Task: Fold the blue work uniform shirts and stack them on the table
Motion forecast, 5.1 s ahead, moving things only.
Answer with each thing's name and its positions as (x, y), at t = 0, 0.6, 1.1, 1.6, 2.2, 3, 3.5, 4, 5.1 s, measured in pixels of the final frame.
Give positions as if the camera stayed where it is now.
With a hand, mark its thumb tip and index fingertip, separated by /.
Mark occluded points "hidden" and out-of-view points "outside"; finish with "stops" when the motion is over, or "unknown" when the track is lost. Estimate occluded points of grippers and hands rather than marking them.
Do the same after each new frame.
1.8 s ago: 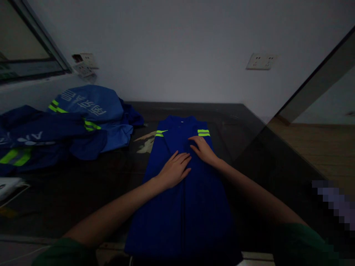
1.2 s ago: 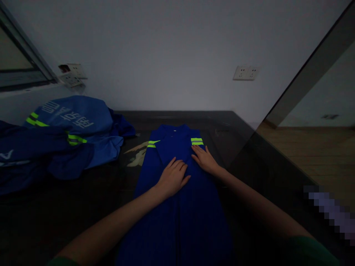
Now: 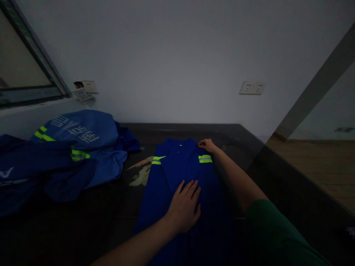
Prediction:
royal blue work shirt with neon stripes: (183, 201) (183, 200) (185, 202) (186, 209) (186, 209) (186, 209) (189, 216) (190, 222) outside
left hand: (202, 205)/(202, 188) (201, 204)/(202, 187) (201, 205)/(203, 190) (201, 204)/(201, 187) (200, 204)/(199, 184) outside outside outside unknown
right hand: (199, 145)/(199, 146) (196, 144)/(198, 144) (176, 153)/(178, 153) (174, 151)/(175, 149) (171, 162)/(168, 156) outside outside outside unknown

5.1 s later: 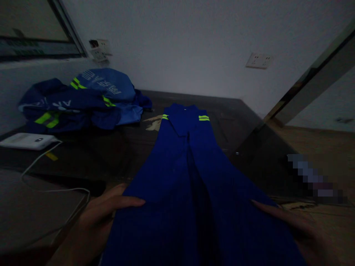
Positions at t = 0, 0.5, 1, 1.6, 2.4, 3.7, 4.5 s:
royal blue work shirt with neon stripes: (191, 181) (197, 168) (209, 156) (192, 161) (191, 165) (194, 132) (194, 132)
left hand: (131, 209)/(140, 203) (136, 174)/(150, 179) (159, 105)/(162, 99) (168, 121)/(169, 121) (170, 123)/(169, 121) (166, 131)/(166, 126) (161, 164)/(165, 153)

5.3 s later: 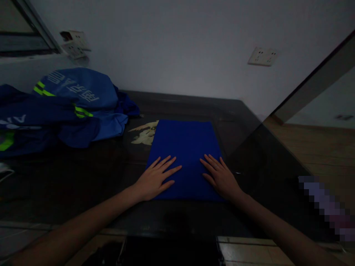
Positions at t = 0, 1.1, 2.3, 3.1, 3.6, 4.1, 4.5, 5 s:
royal blue work shirt with neon stripes: (185, 160) (185, 160) (186, 171) (186, 170) (186, 169) (186, 169) (186, 169) (242, 145)
left hand: (174, 182)/(182, 167) (178, 197)/(187, 178) (162, 121)/(163, 125) (162, 124)/(161, 122) (172, 139)/(173, 130) (167, 165)/(173, 151) (168, 181)/(176, 166) (229, 156)/(229, 145)
right hand: (203, 174)/(200, 160) (206, 194)/(199, 177) (206, 123)/(207, 127) (207, 126)/(208, 123) (199, 135)/(201, 128) (223, 153)/(223, 143) (220, 160)/(216, 147) (270, 138)/(261, 130)

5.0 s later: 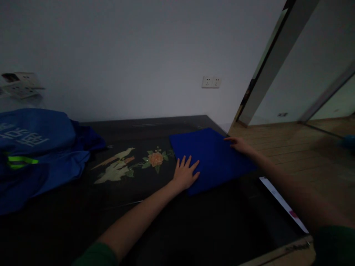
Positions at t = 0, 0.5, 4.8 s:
royal blue work shirt with neon stripes: (211, 157) (224, 154) (229, 153)
navy work shirt with chest logos and reflective stripe: (17, 181) (17, 181) (123, 214)
left hand: (200, 173)/(199, 161) (227, 186)/(227, 173) (70, 194)/(72, 195)
right hand: (231, 146)/(223, 140) (235, 150)/(236, 145) (197, 197)/(201, 198)

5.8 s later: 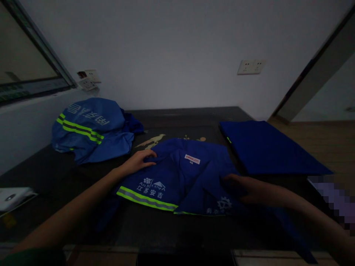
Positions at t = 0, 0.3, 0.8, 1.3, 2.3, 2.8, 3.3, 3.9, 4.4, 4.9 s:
navy work shirt with chest logos and reflective stripe: (180, 181) (183, 182) (187, 182) (193, 186) (182, 188) (155, 192) (177, 179) (178, 183) stops
left hand: (156, 164)/(156, 158) (139, 148)/(139, 146) (149, 161)/(152, 156) (161, 157)/(158, 161) unknown
right hand: (245, 197)/(224, 182) (252, 166)/(247, 167) (267, 131)/(258, 135) (243, 152)/(247, 152) unknown

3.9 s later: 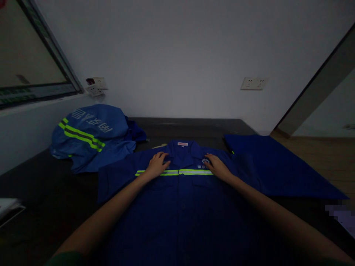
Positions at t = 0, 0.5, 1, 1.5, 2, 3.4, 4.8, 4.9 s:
navy work shirt with chest logos and reflective stripe: (180, 201) (180, 201) (179, 200) (181, 201) (184, 195) stops
left hand: (170, 161)/(169, 153) (176, 150)/(172, 143) (175, 149)/(170, 142) (175, 148)/(170, 142) (174, 145)/(173, 140) (196, 153)/(196, 147) (198, 155)/(197, 148) (195, 153)/(196, 147)
right hand: (204, 161)/(203, 154) (191, 151)/(192, 145) (241, 151)/(242, 151) (254, 149)/(259, 148) (231, 150)/(231, 144) (243, 174)/(236, 167) (241, 167)/(238, 164) (231, 163)/(228, 160)

